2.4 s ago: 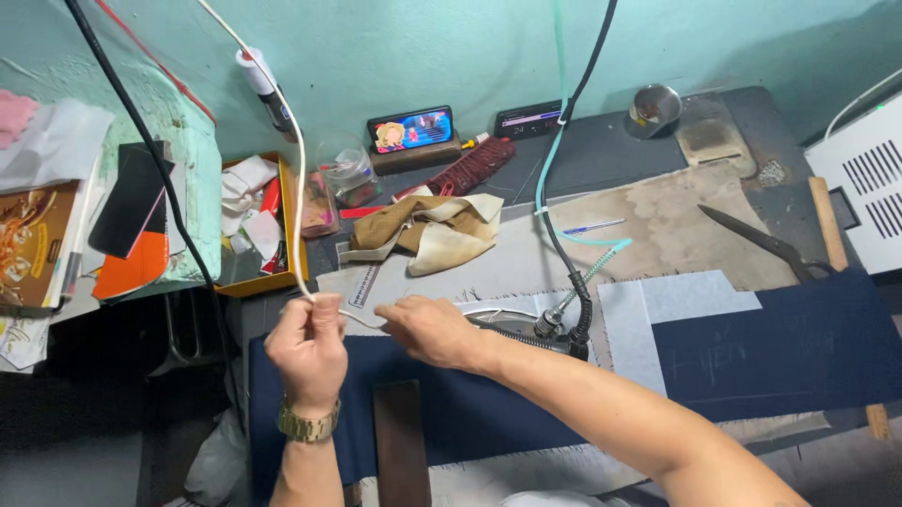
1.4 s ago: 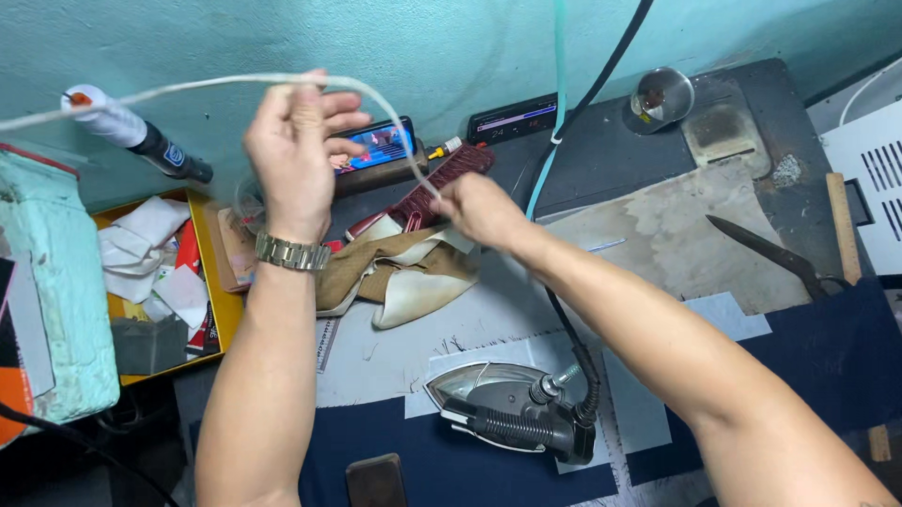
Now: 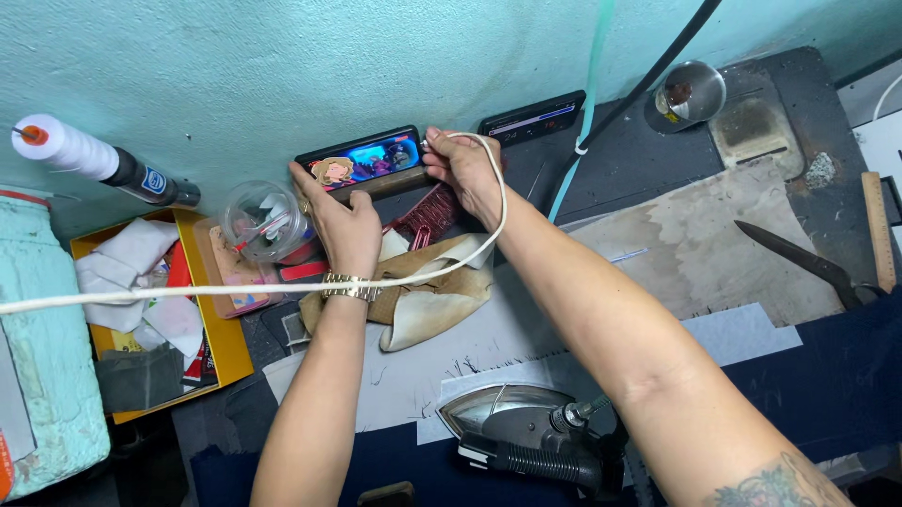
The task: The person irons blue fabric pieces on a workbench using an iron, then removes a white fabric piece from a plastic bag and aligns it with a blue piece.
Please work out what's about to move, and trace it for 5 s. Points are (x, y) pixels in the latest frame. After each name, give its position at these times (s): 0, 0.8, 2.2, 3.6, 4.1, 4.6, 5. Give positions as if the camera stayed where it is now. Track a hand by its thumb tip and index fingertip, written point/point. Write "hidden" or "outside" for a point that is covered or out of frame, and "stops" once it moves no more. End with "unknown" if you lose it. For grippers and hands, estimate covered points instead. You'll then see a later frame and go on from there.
white charging cable: (289, 287) (281, 297) (373, 405) stops
steam iron: (528, 434) (528, 434) (538, 445) (581, 431) (582, 402) (502, 416) (517, 412)
dark rectangular weight block: (386, 496) (386, 496) (379, 479) (372, 481) (374, 480) (380, 482) (381, 483)
left hand: (354, 196)/(288, 163) (356, 197)/(291, 161) outside stops
right hand: (424, 128)/(431, 136) (420, 129)/(424, 147) (500, 460)/(533, 431) (549, 426)/(587, 414) (552, 422)/(591, 390) (467, 447)/(500, 404) (477, 427)/(509, 394)

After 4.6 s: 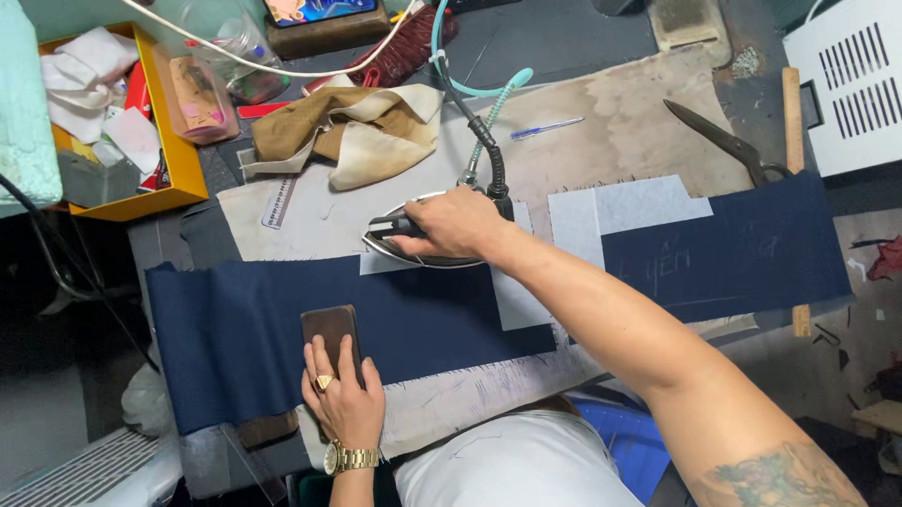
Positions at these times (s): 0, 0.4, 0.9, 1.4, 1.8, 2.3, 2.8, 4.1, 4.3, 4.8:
steam iron: (430, 232) (445, 232) (488, 229) (409, 265) (454, 298) (489, 297) (486, 228) (507, 231) (537, 215) (746, 69)
dark rectangular weight block: (331, 346) (331, 347) (330, 347) (318, 362) (318, 364) (318, 362) (317, 361) (362, 356) (507, 326) (380, 314)
left hand: (364, 360)/(347, 337) (364, 361)/(347, 337) (364, 361)/(346, 337) (350, 374)/(319, 359) (348, 374)/(320, 360) (351, 376)/(324, 358) (350, 375)/(324, 358) (391, 379)/(364, 358) (512, 357)/(510, 326) (419, 324)/(386, 312)
right hand: (393, 244)/(428, 221) (404, 232)/(437, 213) (463, 238)/(496, 219) (375, 281)/(405, 256) (431, 330)/(456, 304) (456, 302)/(494, 289) (458, 213)/(500, 214) (476, 207)/(513, 216) (522, 176)/(553, 194) (744, 9)/(756, 45)

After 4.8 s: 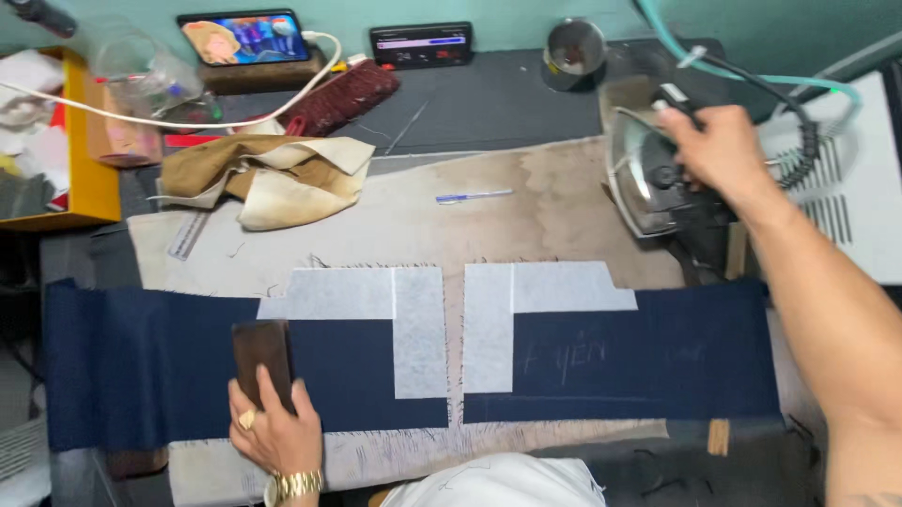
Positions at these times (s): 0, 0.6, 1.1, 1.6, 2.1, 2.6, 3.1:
steam iron: (665, 172) (671, 110) (661, 122) stops
dark rectangular weight block: (264, 365) (377, 201) (378, 188) stops
navy fabric panel with white interfacing: (254, 363) (254, 363) (257, 349) (197, 339) (130, 327) stops
navy fabric panel with chalk writing: (620, 352) (620, 352) (620, 352) (637, 349) (586, 365) (391, 360) (227, 420)
left hand: (297, 383)/(262, 368) (398, 255)/(399, 230) (384, 384)/(377, 391) unknown
right hand: (663, 113)/(676, 150) (666, 129)/(697, 83) (576, 213)/(587, 196) (483, 392)/(495, 386) (400, 457)/(414, 440) (587, 373)/(612, 362) (558, 387)/(550, 389)

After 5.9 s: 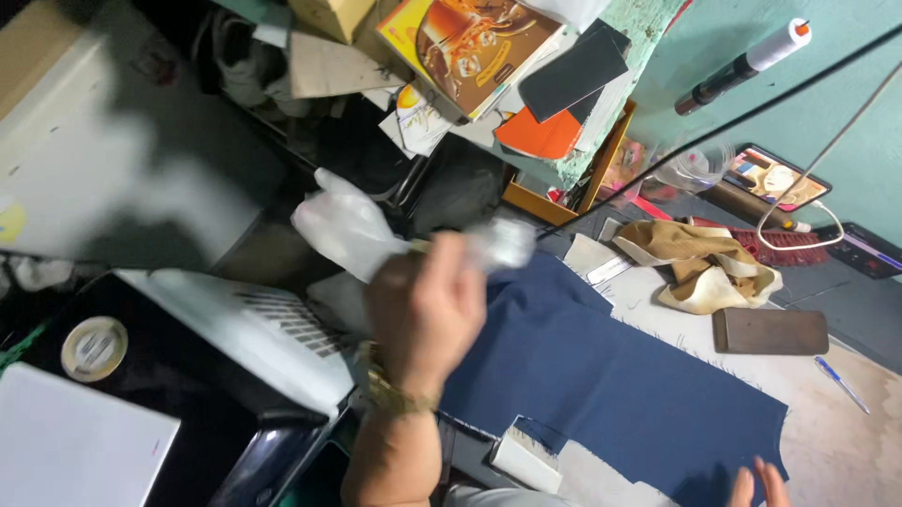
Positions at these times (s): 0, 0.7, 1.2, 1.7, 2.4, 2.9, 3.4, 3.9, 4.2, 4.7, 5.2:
translucent plastic bag of white fabric: (364, 232) (868, 435) (805, 482) (837, 486) outside (709, 395) (708, 417) (715, 444) stops
white fabric piece: hidden hidden hidden hidden hidden hidden (773, 461) outside outside outside outside
left hand: (455, 264)/(465, 259) outside outside outside outside (732, 415)/(724, 405) (765, 427)/(735, 404) outside outside outside outside
right hand: (745, 459)/(765, 453) (886, 453)/(899, 435) outside/(870, 499) outside/(883, 489) (872, 497)/(841, 451) (786, 445)/(779, 426) (789, 491)/(764, 452) outside outside outside outside

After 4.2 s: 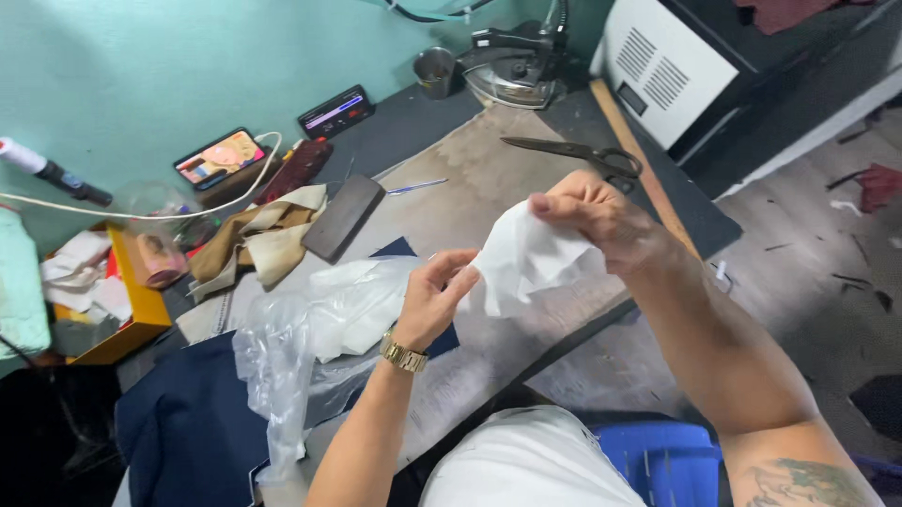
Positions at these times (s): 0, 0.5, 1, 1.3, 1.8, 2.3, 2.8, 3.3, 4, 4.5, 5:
white fabric piece: (528, 261) (623, 278) (607, 261) (622, 227) (622, 180) (590, 282) (568, 277) (562, 280) (543, 269) (544, 271) (551, 259)
left hand: (484, 277)/(478, 249) (490, 287)/(490, 288) (630, 295)/(606, 281) (582, 301)/(564, 280) (647, 297)/(641, 299) (496, 319)/(520, 282) (525, 260)/(564, 225) (523, 319)/(517, 313) (513, 329)/(495, 315) (509, 337)/(486, 331) (446, 340)/(443, 322)
right hand: (530, 201)/(555, 250) (621, 172)/(627, 189) (618, 197)/(619, 209) (644, 157)/(646, 171) (615, 134)/(629, 166) (560, 190)/(569, 219) (558, 207)/(570, 239) (596, 191)/(597, 216) (618, 202)/(618, 194) (572, 285)/(569, 279) (547, 272)/(541, 267)

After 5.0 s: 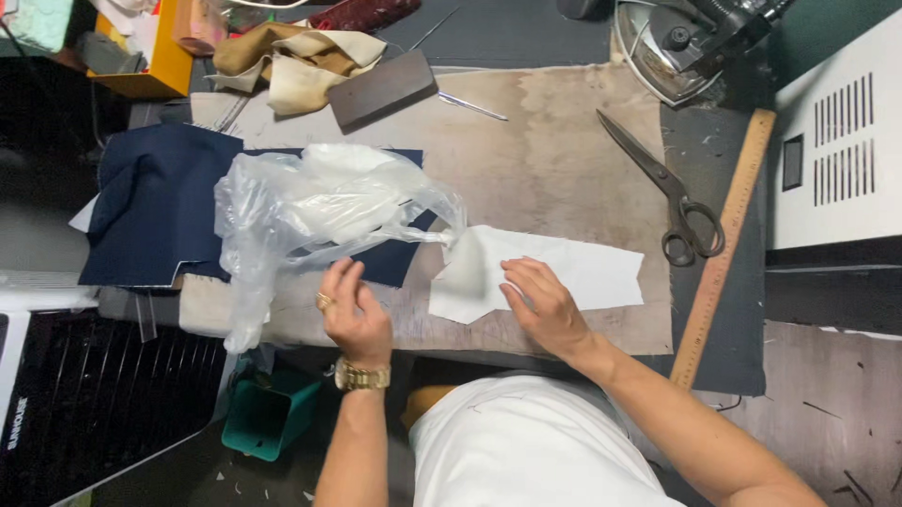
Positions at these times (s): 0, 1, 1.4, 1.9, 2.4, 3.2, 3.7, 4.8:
translucent plastic bag of white fabric: (321, 211) (252, 183) (251, 185) (310, 192) (301, 180) (251, 192) (249, 190) (282, 181)
white fabric piece: (536, 275) (558, 279) stops
white fabric piece: hidden (288, 187) (249, 176) (327, 186) (322, 177) (310, 153) (278, 137) (452, 241)
left hand: (361, 281)/(367, 263) (246, 172)/(246, 177) (219, 148)/(238, 135) (266, 226)/(261, 236) (282, 211)/(278, 201) (290, 162)/(297, 158) (266, 161)/(276, 151) (442, 192)/(482, 197)
right hand: (500, 289)/(498, 280) (287, 142)/(300, 151) (267, 195)/(271, 165) (364, 207)/(371, 198) (313, 193)/(320, 197) (329, 51)/(340, 104) (309, 54)/(327, 107) (515, 279)/(503, 236)

